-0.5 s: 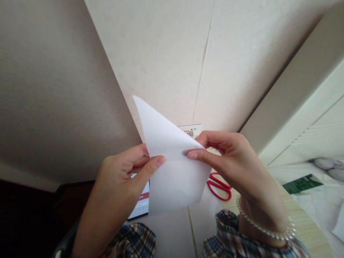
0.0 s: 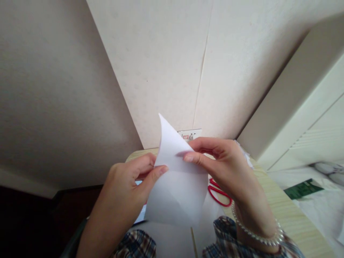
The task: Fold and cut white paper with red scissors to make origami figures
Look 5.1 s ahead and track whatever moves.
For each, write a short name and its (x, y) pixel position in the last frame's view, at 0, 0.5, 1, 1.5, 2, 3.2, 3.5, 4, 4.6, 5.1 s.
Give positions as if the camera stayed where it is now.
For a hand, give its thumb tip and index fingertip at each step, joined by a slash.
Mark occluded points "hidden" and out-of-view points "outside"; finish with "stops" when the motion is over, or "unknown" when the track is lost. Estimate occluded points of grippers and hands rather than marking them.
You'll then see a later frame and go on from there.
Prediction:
folded white paper sheet: (176, 179) (186, 187) (184, 197) (181, 190) (171, 184) (160, 171) (163, 174) (172, 196) (167, 160) (172, 159)
left hand: (166, 167)/(163, 180) (173, 175)/(159, 195) (174, 181)/(159, 198) (170, 176)/(158, 195) unknown
right hand: (178, 154)/(182, 160) (185, 144)/(195, 158) (193, 138)/(196, 146) (190, 142)/(183, 147) (181, 157)/(187, 167) (187, 156)/(185, 169) (178, 155)/(187, 169) (173, 158)/(183, 169) (197, 142)/(190, 162) (182, 157)/(186, 169)

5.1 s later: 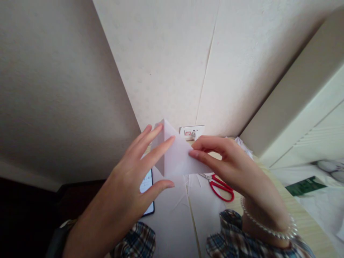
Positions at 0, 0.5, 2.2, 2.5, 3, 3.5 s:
folded white paper sheet: (177, 154) (172, 166) (177, 162) (177, 170) (163, 178) (167, 189)
left hand: (170, 168)/(172, 138) (155, 154)/(158, 157) (149, 162)/(148, 160) (176, 177)/(182, 167) (156, 155)/(155, 154) (154, 152)/(154, 136)
right hand: (187, 151)/(192, 164) (191, 159)/(191, 169) (195, 146)/(198, 153) (180, 162)/(184, 171) (176, 162)/(184, 177) (175, 162)/(186, 178)

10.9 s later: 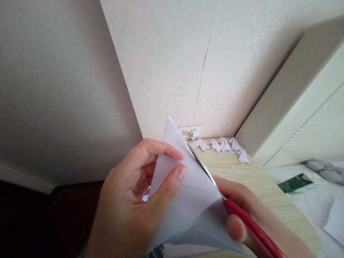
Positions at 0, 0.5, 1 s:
left hand: (185, 162)/(177, 162) (183, 161)/(162, 158) (183, 161)/(160, 157)
right hand: (230, 226)/(212, 227) (223, 227)/(203, 221) (223, 226)/(210, 225)

